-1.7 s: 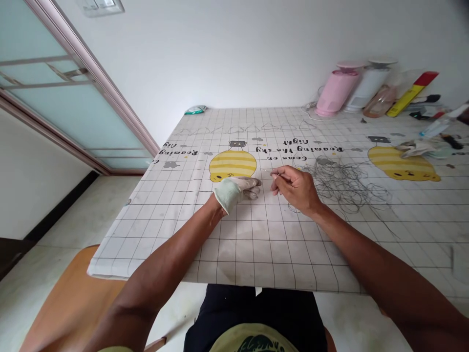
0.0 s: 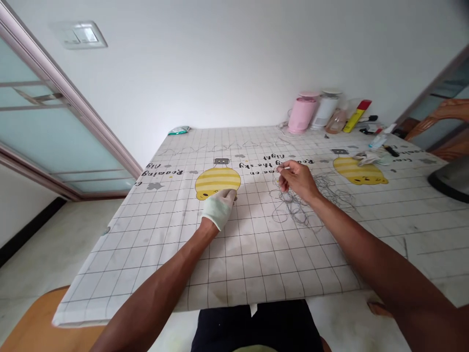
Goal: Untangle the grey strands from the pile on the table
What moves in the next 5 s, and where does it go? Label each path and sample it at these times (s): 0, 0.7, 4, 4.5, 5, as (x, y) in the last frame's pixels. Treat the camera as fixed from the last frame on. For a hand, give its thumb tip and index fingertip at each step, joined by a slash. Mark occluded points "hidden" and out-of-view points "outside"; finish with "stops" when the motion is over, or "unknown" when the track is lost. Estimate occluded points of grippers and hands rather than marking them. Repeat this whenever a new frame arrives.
thin grey wire strand: (274, 171) (240, 188) hidden hidden hidden
thin grey wire strand: hidden hidden hidden (288, 180) (272, 170)
right hand: (277, 169)/(278, 171) (244, 190)/(245, 192) (278, 192)/(280, 194) (289, 178)/(293, 182) (275, 164)/(278, 166)

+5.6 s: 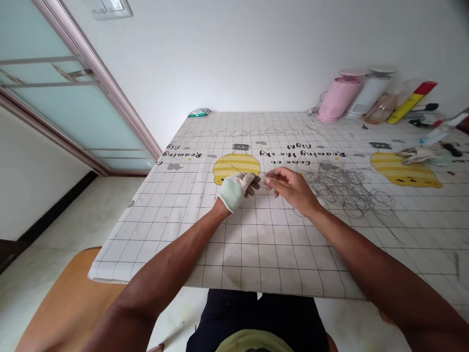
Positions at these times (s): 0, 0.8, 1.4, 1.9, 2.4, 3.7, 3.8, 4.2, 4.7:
thin grey wire strand: (258, 178) (261, 177) (266, 177) (264, 181) (258, 178) (269, 174) (269, 174) (270, 177) (268, 184)
left hand: (252, 175)/(260, 182) (245, 166)/(251, 173) (262, 184)/(265, 191) (260, 188)/(261, 199) (259, 180)/(264, 184) unknown
right hand: (264, 180)/(264, 179) (272, 180)/(274, 183) (273, 176)/(269, 173) (274, 176)/(267, 180) (270, 181)/(261, 178) (280, 169)/(275, 174) (279, 171)/(274, 175) (275, 174)/(270, 177) (275, 176)/(284, 191)

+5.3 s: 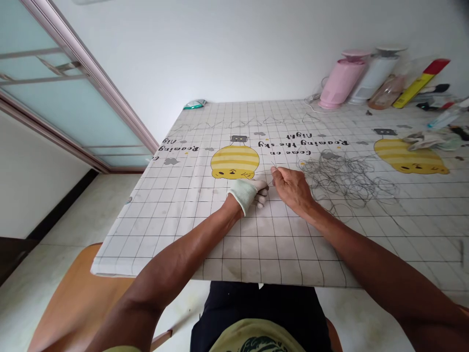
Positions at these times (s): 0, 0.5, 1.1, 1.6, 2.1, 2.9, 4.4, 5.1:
thin grey wire strand: (267, 178) (264, 174) (263, 175) (258, 170) (264, 165) (261, 168) (267, 171) (267, 175)
left hand: (273, 184)/(267, 187) (274, 176)/(268, 183) (261, 168)/(257, 174) (255, 171)/(257, 177) (260, 163)/(261, 170) (258, 163)/(257, 165) (263, 174)/(264, 174) (262, 172)/(264, 175)
right hand: (272, 168)/(279, 185) (266, 175)/(274, 185) (267, 179)/(275, 187) (271, 179)/(256, 171) (274, 171)/(266, 164) (268, 172)/(261, 174) (273, 166)/(269, 170) (271, 178)/(275, 186)

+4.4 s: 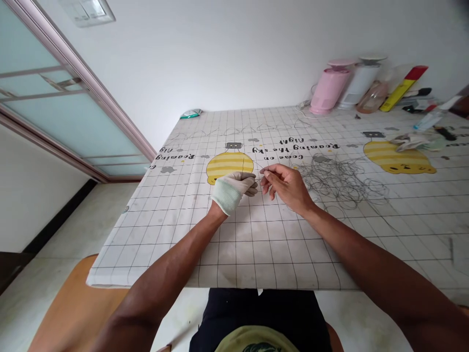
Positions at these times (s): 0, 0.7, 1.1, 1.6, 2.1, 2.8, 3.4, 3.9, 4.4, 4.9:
left hand: (256, 179)/(257, 179) (255, 177)/(257, 180) (245, 173)/(246, 167) (252, 189)/(252, 188) (255, 178)/(250, 187) (252, 181)/(252, 189) (251, 190)/(251, 197) (257, 192)/(253, 195) (255, 187)/(254, 174) (253, 188)/(249, 195)
right hand: (263, 172)/(261, 176) (263, 183)/(268, 191) (261, 184)/(268, 193) (268, 184)/(278, 190) (269, 182)/(276, 189) (272, 179)/(278, 186) (272, 179)/(278, 186) (274, 178)/(279, 185) (275, 176)/(279, 183) (270, 176)/(276, 185)

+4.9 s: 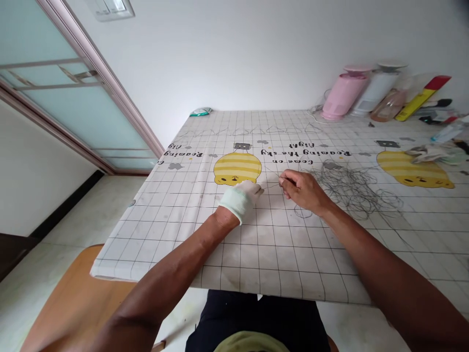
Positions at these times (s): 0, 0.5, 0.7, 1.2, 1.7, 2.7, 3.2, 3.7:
left hand: (260, 190)/(256, 198) (262, 190)/(258, 201) (262, 189)/(259, 198) (258, 181)/(252, 175) unknown

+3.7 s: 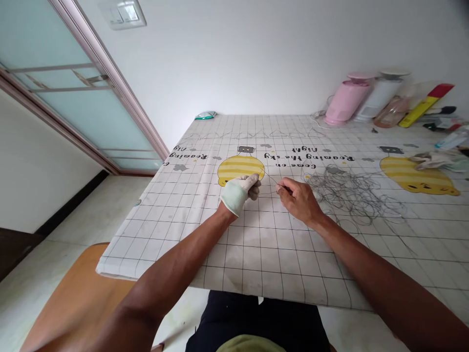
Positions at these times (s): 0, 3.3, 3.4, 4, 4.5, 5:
thin grey wire strand: hidden (274, 231) (271, 230) (273, 209) (271, 201) (275, 197)
left hand: (261, 173)/(259, 185) (273, 202)/(268, 207) (276, 208)/(271, 209) (267, 195)/(270, 199) (269, 196)/(269, 204) (272, 203)/(271, 208)
right hand: (278, 188)/(283, 196) (286, 254)/(275, 242) (281, 255)/(272, 240) (275, 215)/(278, 214) (272, 200)/(275, 208) (278, 191)/(275, 193)

